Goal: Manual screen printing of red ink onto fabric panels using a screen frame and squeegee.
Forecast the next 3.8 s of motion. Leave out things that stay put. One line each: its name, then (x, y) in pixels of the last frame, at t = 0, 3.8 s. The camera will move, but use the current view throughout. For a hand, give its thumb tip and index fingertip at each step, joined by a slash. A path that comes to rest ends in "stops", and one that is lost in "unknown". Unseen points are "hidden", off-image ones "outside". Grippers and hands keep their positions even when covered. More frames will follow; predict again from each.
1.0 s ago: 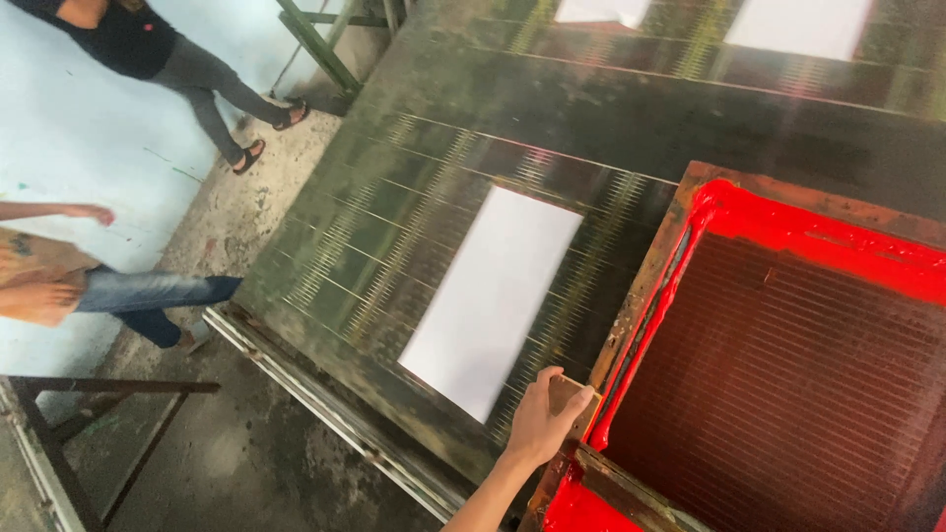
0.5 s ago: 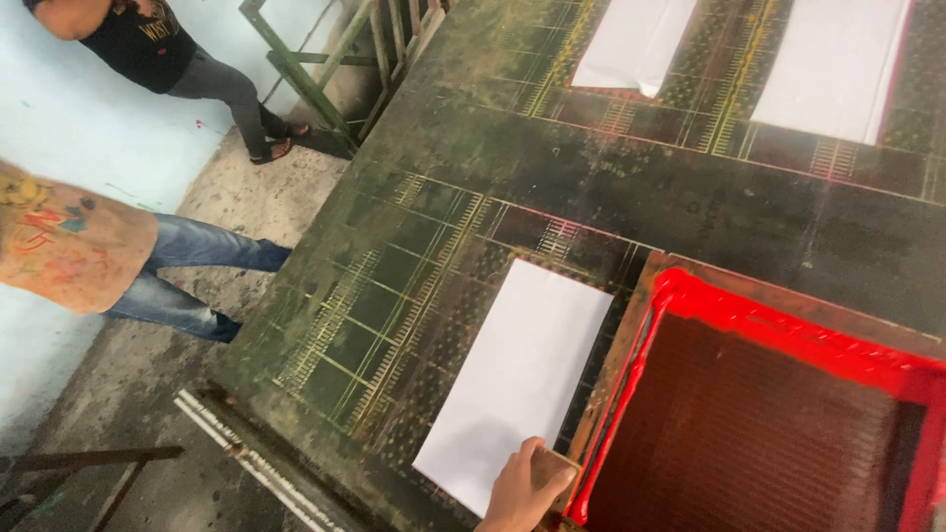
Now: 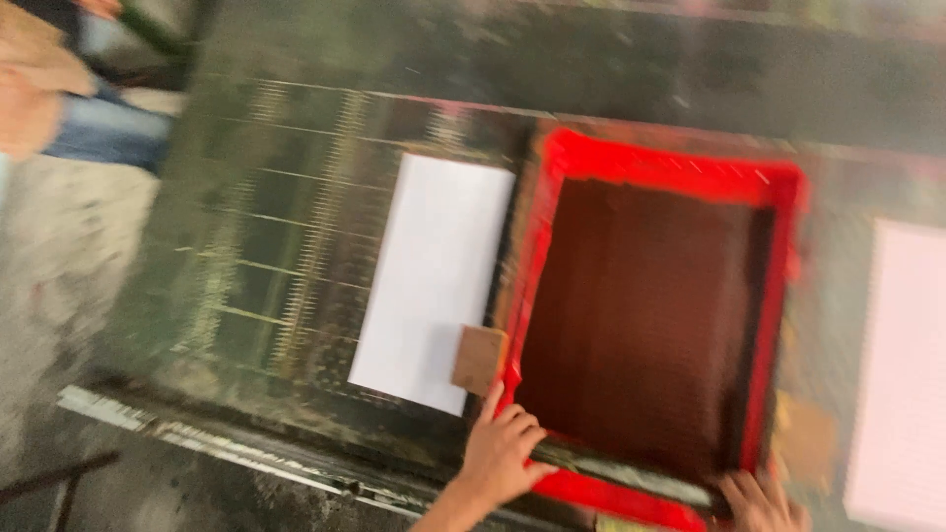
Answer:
wooden screen frame with red ink: (647, 332) (514, 328)
wooden squeegee: (624, 476) (526, 316)
left hand: (562, 466)/(542, 429) (456, 317)/(446, 313)
right hand: (707, 506)/(712, 484) (616, 349)/(623, 332)

